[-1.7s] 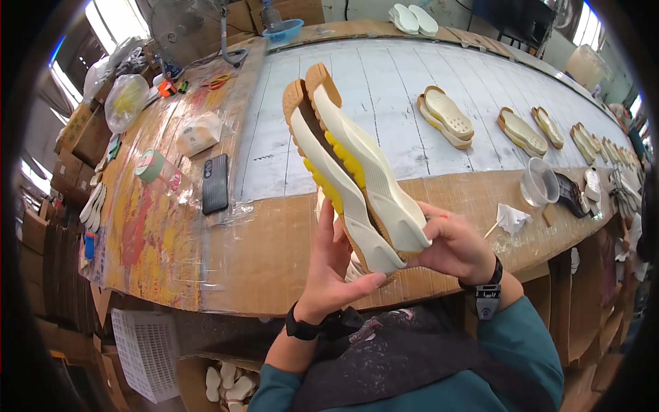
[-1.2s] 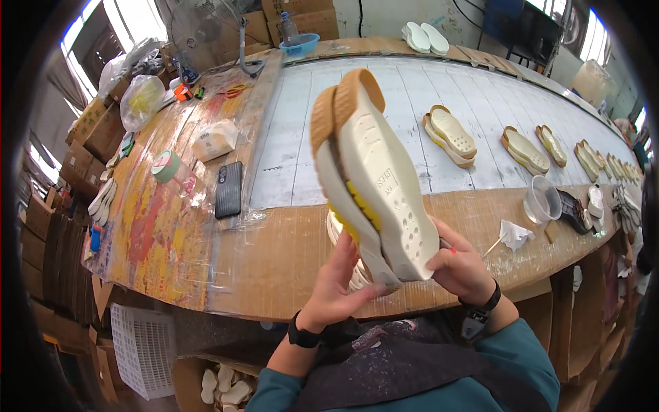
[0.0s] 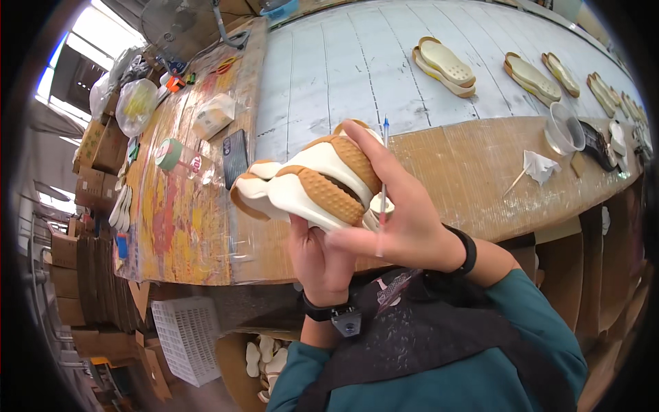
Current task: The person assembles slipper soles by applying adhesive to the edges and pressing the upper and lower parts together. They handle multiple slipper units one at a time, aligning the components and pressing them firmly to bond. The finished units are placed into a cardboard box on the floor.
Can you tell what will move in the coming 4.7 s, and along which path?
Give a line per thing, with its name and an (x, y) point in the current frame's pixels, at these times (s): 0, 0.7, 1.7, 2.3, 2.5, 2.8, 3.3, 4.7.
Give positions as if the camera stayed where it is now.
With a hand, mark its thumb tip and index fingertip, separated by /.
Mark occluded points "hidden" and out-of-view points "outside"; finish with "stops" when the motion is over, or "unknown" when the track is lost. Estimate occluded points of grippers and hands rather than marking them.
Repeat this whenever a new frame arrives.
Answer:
pair of cream and tan soles: (307, 180) (306, 189) (304, 214) (207, 361) (215, 395) hidden hidden hidden
stack of cream and tan soles: (377, 204) (377, 204) (358, 203) (209, 314) (215, 364) hidden hidden hidden
pair of cream and tan soles: (445, 66) (445, 66) (445, 66) (445, 66) (445, 66) (445, 66) (363, 83) (265, 198)
pen refill with blue tip: (383, 187) (399, 189) hidden hidden (245, 320) (334, 125) hidden (364, 223)
left hand: (289, 207)/(310, 171) (282, 216)/(302, 175) (308, 233)/(311, 213) (222, 313)/(222, 296) (238, 284)/(238, 270) (246, 250)/(252, 242) (295, 217)/(301, 207) (271, 213)/(285, 187)
right hand: (333, 236)/(348, 129) (358, 213)/(344, 134) (369, 197)/(362, 185) (209, 299)/(196, 282) (236, 338)/(218, 324) (319, 127)/(322, 120) (383, 92)/(383, 90) (340, 247)/(329, 209)

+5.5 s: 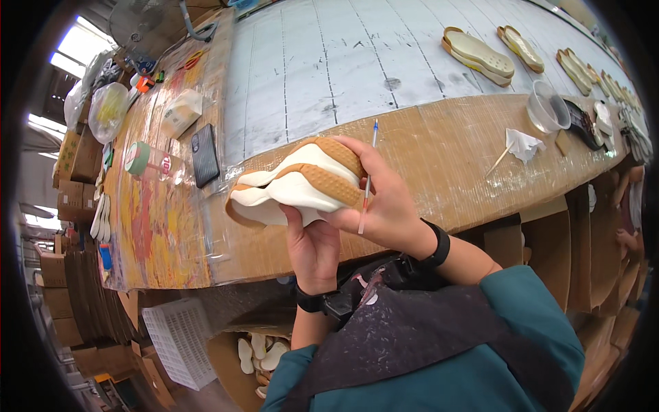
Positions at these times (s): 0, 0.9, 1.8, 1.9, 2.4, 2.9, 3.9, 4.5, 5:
pair of cream and tan soles: (297, 183) (293, 203) (285, 198) (285, 199) (148, 314) hidden hidden hidden hidden
pen refill with blue tip: (368, 178) (399, 197) (395, 221) (393, 222) (383, 202) (375, 168) (365, 132) stops
left hand: (280, 205)/(296, 175) (281, 217)/(298, 185) (261, 209)/(285, 187) (260, 209)/(283, 188) (140, 306)/(129, 264) (255, 186)/(254, 168) (317, 175)/(316, 172) (308, 169)/(307, 166) (306, 167)/(307, 165)
right hand: (323, 224)/(333, 137) (372, 244)/(351, 179) (377, 232)/(348, 212) (375, 231)/(347, 212) (355, 208)/(340, 194) (360, 133)/(350, 131) (356, 125)/(354, 120) stops

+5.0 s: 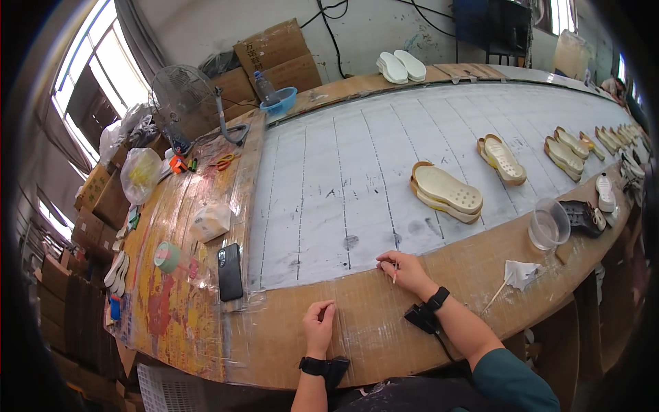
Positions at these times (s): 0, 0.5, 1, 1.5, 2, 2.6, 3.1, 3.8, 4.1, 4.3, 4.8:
pen refill with blue tip: (395, 270) (399, 269) (403, 267) (405, 267) (407, 267) (410, 266) (415, 266) (421, 263) (423, 262) stops
left hand: (331, 306)/(332, 302) (334, 305)/(335, 302) (336, 306)/(337, 303) (337, 306)/(338, 302) (340, 306)/(340, 303) (342, 306)/(343, 303) (345, 307)/(346, 303) (350, 306)/(352, 304) (352, 306)/(353, 303) (353, 306)/(354, 302) (359, 305)/(360, 303)
right hand: (383, 264)/(380, 259) (387, 263)/(383, 258) (389, 263)/(386, 258) (391, 261)/(387, 258) (392, 262)/(389, 257) (396, 262)/(392, 257) (400, 261)/(396, 256) (406, 264)/(409, 262) (408, 263)/(412, 261) (409, 262)/(414, 260) (411, 263)/(418, 260)

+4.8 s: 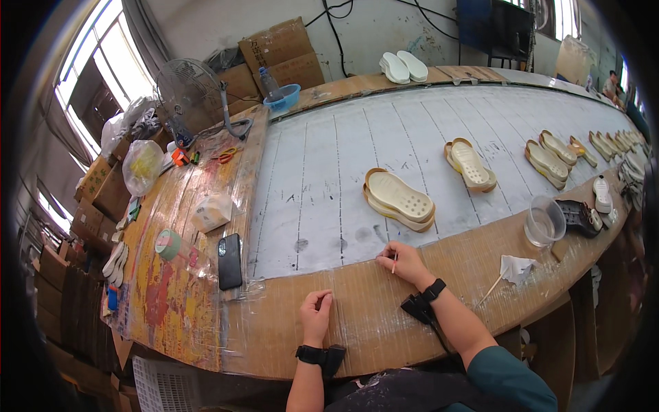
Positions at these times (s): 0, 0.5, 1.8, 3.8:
pair of cream and tan soles: (398, 200) (398, 200) (385, 208) (325, 355)
pen refill with blue tip: (394, 261) (399, 260) hidden (446, 341)
left hand: (328, 295)/(330, 293) (332, 295)/(334, 293) (343, 293)/(344, 291) (328, 342)/(340, 318)
right hand: (379, 260)/(385, 258) (383, 259)/(390, 257) (402, 214)/(402, 204) (397, 396)/(419, 322)

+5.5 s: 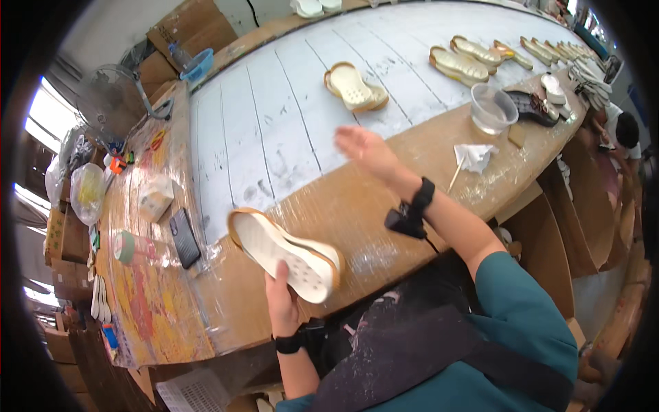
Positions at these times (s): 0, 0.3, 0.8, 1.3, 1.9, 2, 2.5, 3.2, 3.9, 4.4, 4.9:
pair of cream and tan soles: (286, 254) (303, 249) (302, 254) (275, 248) stops
pair of cream and tan soles: (355, 88) (353, 81) (352, 85) (247, 184) (267, 242) (267, 242) (292, 238) (296, 245) (281, 261) (304, 260) (306, 264)
pen refill with blue tip: hidden hidden hidden hidden hidden hidden (381, 233) (476, 153) (436, 196) (378, 250) (379, 259)
thin wooden stick: (455, 176) (455, 176) (455, 176) (455, 176) (455, 176) (455, 176) (455, 176) (457, 164) (460, 144) (360, 270) (363, 281)
left hand: (285, 261)/(281, 246) (299, 264)/(276, 251) (296, 276)/(277, 262) (314, 258)/(256, 219) (276, 262)/(261, 234) (274, 263)/(263, 235) (289, 260)/(290, 235) (237, 276)/(280, 226) (314, 237)/(297, 212) (344, 233)/(318, 212) (346, 234)/(322, 214)
right hand: (342, 145)/(341, 134) (368, 93)/(376, 90) (364, 95)/(370, 97) (333, 200)/(302, 192) (324, 240)/(302, 222) (327, 239)/(305, 219) (359, 251)/(347, 223) (469, 143)/(467, 136) (456, 149)/(452, 143) (356, 274)/(344, 269) (360, 283)/(348, 279)

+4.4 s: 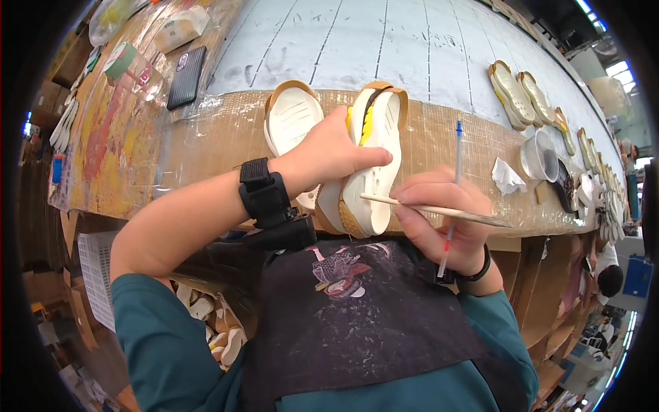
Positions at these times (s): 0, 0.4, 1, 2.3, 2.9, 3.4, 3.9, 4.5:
pair of cream and tan soles: (293, 129) (293, 129) (293, 129) (293, 129) (293, 129) (293, 129) (293, 129) (343, 168)
pair of cream and tan soles: (366, 160) (368, 162) (371, 164) (287, 157) (312, 160) (308, 151) (324, 152) (303, 165)
pen refill with blue tip: (452, 201) (442, 210) (449, 225) (508, 176) (397, 221) (486, 172) (450, 168) (377, 163)
thin wooden stick: (435, 210) (428, 227) (434, 248) (501, 163) (510, 175) (481, 161) (536, 169) (545, 177)
left hand: (391, 158)/(365, 122) (395, 161)/(370, 127) (400, 163)/(375, 130) (236, 140)/(307, 105) (256, 140)/(316, 125) (295, 144)/(311, 138) (317, 159)/(309, 140) (265, 174)/(290, 160)
right hand: (400, 211)/(406, 198) (395, 223)/(397, 212) (400, 235)/(405, 231) (502, 173)/(513, 159) (365, 272)/(366, 190) (468, 175)/(477, 172) (532, 182)/(534, 175) (352, 193)/(348, 141)

